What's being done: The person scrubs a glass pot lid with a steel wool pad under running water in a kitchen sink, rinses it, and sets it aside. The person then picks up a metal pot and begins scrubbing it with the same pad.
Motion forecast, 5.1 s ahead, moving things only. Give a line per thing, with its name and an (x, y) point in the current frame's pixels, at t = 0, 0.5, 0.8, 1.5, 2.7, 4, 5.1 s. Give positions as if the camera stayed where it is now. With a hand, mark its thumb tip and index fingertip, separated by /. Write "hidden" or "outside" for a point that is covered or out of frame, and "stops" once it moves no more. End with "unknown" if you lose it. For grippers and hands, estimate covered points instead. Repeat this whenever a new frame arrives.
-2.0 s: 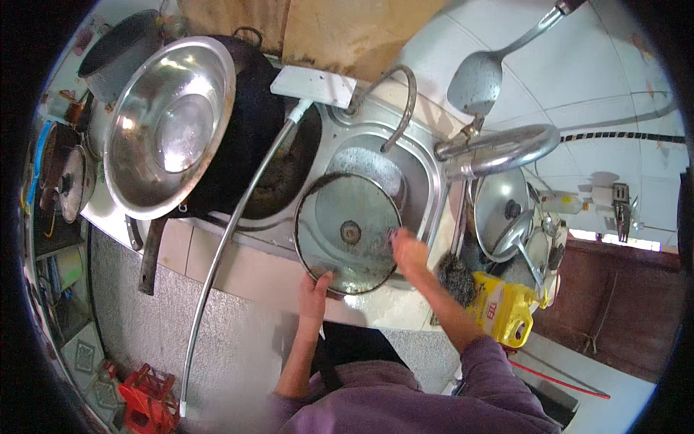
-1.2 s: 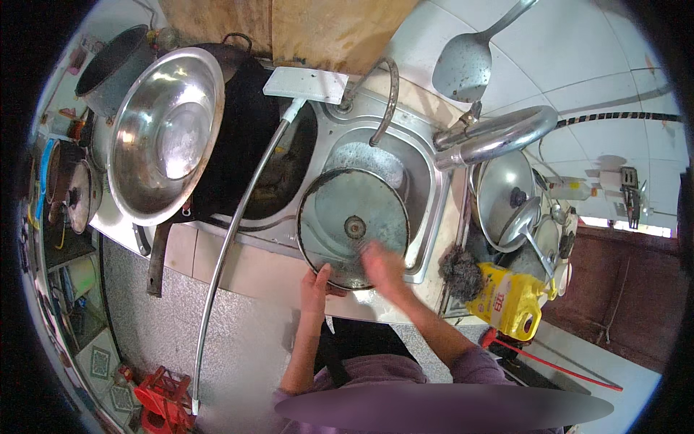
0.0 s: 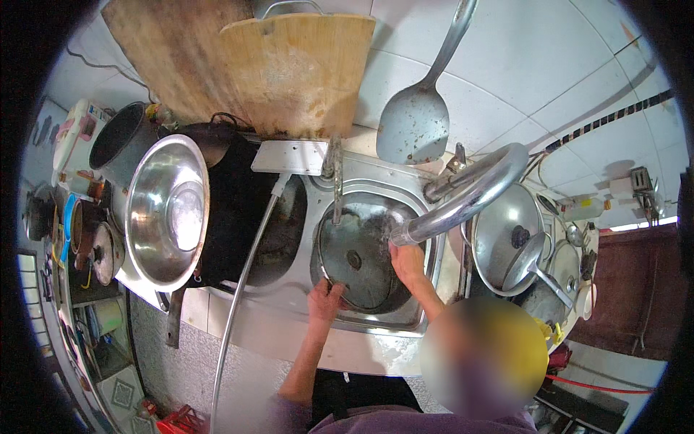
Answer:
glass pot lid with metal rim: (356, 258) (364, 241) (392, 242) (404, 258) (358, 250) stops
small steel wool pad: (390, 231) hidden hidden hidden (386, 259) (386, 279) (387, 241)
left hand: (343, 287)/(339, 288) (367, 269)/(363, 258) (367, 254)/(372, 254) (351, 241)/(360, 235) (325, 266)/(331, 260) (341, 255)/(349, 257) (336, 250)/(332, 233)
right hand: (393, 243)/(398, 243) (374, 293)/(373, 272) (394, 280)/(401, 268) (470, 255)/(453, 251) (377, 264)/(385, 264) (374, 283)/(380, 278) (382, 246)/(389, 236)

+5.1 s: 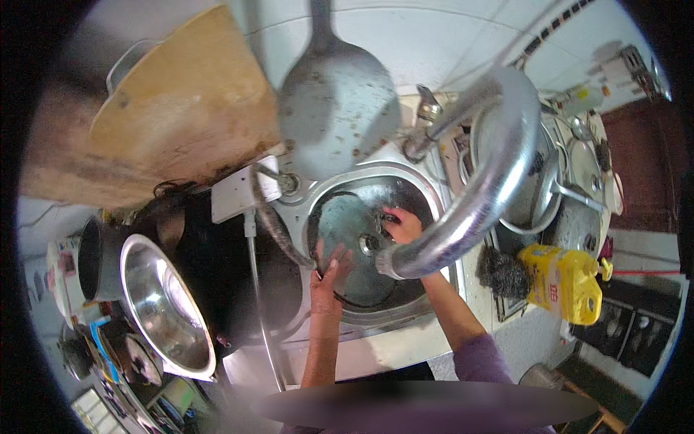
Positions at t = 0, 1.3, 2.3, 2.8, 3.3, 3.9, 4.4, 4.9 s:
glass pot lid with metal rim: (359, 247) (353, 253) (359, 289) (355, 327) (340, 328) (339, 328) (339, 322) (338, 313)
small steel wool pad: (387, 218) (367, 252) (369, 253) (339, 317) (385, 306) (383, 280) (380, 277) (409, 256)
left hand: (336, 263)/(326, 244) (354, 283)/(346, 262) (359, 327)/(349, 302) (323, 356)/(316, 348) (353, 315)/(337, 300) (352, 319)/(341, 302) (350, 315)/(341, 296) (348, 306)/(340, 286)
right hand: (384, 226)/(386, 212) (361, 263)/(370, 255) (365, 258)/(372, 247) (340, 324)/(340, 308) (386, 312)/(387, 297) (382, 283)/(380, 273) (377, 275)/(376, 266) (407, 256)/(403, 245)

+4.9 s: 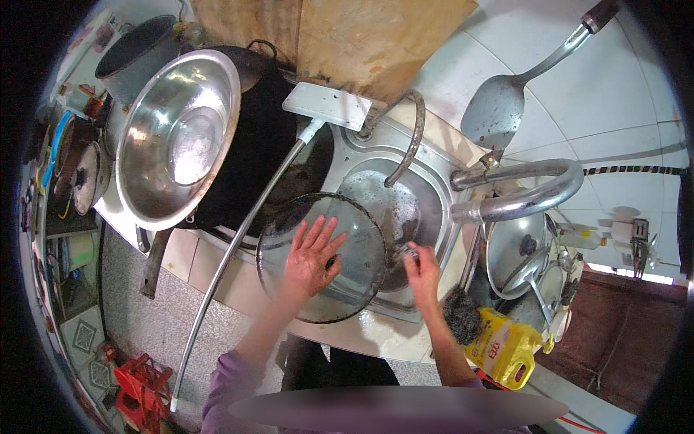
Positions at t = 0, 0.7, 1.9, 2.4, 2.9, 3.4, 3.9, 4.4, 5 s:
glass pot lid with metal rim: (321, 258) (323, 255) (324, 255) (311, 272) (313, 260) (314, 261) (313, 262) (311, 263) (316, 267)
small steel wool pad: (407, 253) (381, 226) (382, 238) (371, 283) (352, 214) (351, 205) (380, 268) (367, 233) (374, 233)
left hand: (334, 258)/(343, 236) (336, 256)/(346, 233) (333, 254)/(341, 232) (332, 258)/(331, 234) (332, 253)/(340, 238) (330, 254)/(342, 239) (332, 258)/(343, 241) (332, 257)/(345, 243) (337, 266)/(351, 254)
right hand: (405, 252)/(408, 242) (379, 236)/(380, 226) (380, 246)/(382, 235) (373, 283)/(378, 274) (357, 221)/(356, 208) (356, 212)/(353, 200) (380, 275)/(379, 257) (372, 241)/(367, 229) (378, 240)/(376, 227)

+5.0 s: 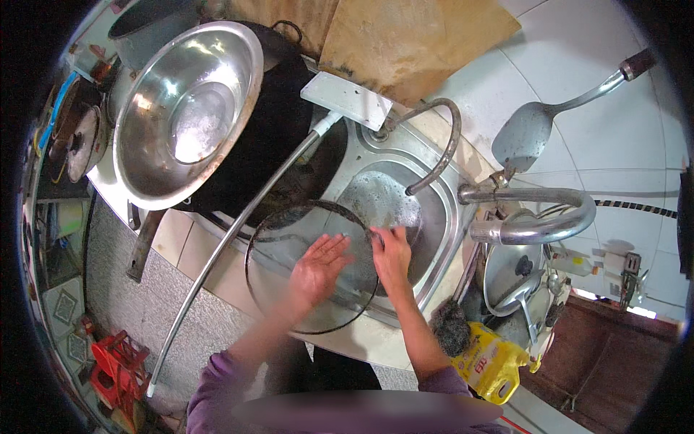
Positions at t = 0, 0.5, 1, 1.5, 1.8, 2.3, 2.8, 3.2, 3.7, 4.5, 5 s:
small steel wool pad: (374, 237) (377, 237) (393, 196) (389, 277) (377, 231) (386, 270) (390, 251) (378, 261) (379, 265) (378, 255) (368, 221)
left hand: (335, 267)/(350, 257) (335, 266)/(351, 255) (338, 265)/(353, 256) (344, 261)/(357, 252) (340, 263)/(355, 255) (343, 261)/(354, 253) (348, 265)/(357, 250) (330, 264)/(336, 247) stops
right hand: (377, 244)/(377, 231) (379, 247)/(379, 237) (386, 207)/(392, 196) (386, 280)/(391, 267) (372, 234)/(375, 226) (384, 268)/(387, 260) (384, 249)/(392, 245) (372, 259)/(379, 251) (374, 263)/(378, 254) (373, 260)/(378, 249) (364, 223)/(370, 217)

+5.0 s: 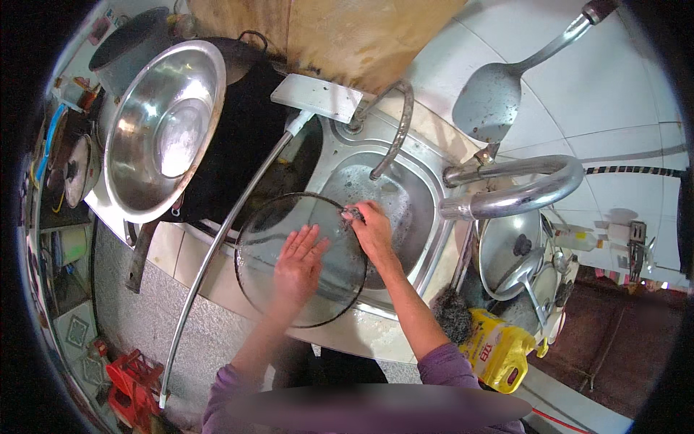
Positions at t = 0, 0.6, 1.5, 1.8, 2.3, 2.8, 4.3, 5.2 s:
glass pot lid with metal rim: (301, 259) (298, 257) (316, 247) (304, 251) (304, 251) (304, 251) (304, 262) (306, 264)
small steel wool pad: (352, 215) (341, 200) (380, 231) (371, 258) (366, 249) (364, 226) (364, 224) (357, 225)
right hand: (349, 217)/(354, 210) (335, 204)/(344, 201) (371, 236)/(372, 227) (370, 263)/(378, 248) (363, 252)/(366, 241) (362, 235)/(364, 224) (358, 223)/(362, 212) (353, 224)/(355, 214)

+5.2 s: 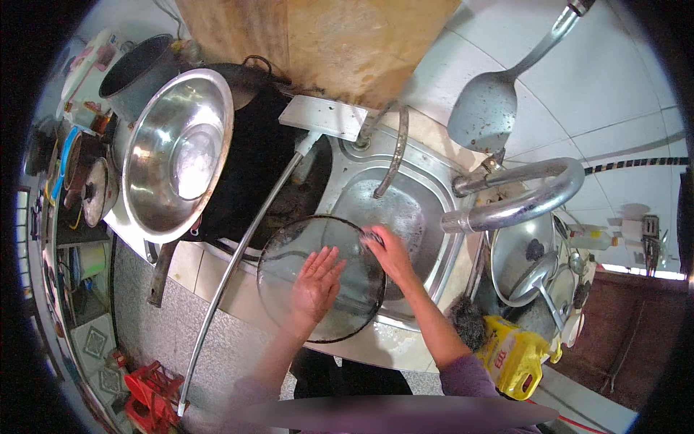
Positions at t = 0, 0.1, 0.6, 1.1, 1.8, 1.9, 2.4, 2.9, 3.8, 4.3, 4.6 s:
glass pot lid with metal rim: (321, 279) (318, 277) (320, 271) (322, 270) (325, 281) (323, 282) (311, 284) (311, 283) (328, 283) (331, 284) (334, 287)
small steel wool pad: (370, 239) (343, 213) (391, 233) (365, 221) (379, 237) (391, 255) (347, 231) (371, 207) (346, 218) (344, 224) (377, 240)
left hand: (335, 277)/(344, 262) (331, 275)/(339, 260) (334, 269)/(343, 254) (334, 271)/(345, 255) (344, 280)/(349, 262) (343, 282)/(344, 264) (329, 278)/(333, 264) (327, 279)/(334, 262) (350, 286)/(360, 271) (352, 288)/(363, 274) (356, 291)/(367, 277)
right hand: (366, 239)/(367, 229) (340, 220)/(342, 211) (388, 234)/(388, 231) (364, 228)/(364, 219) (375, 237)/(376, 227) (384, 257)/(390, 245) (352, 240)/(354, 222) (364, 212)/(368, 204) (347, 220)/(347, 212) (351, 233)/(350, 222) (372, 237)/(373, 228)

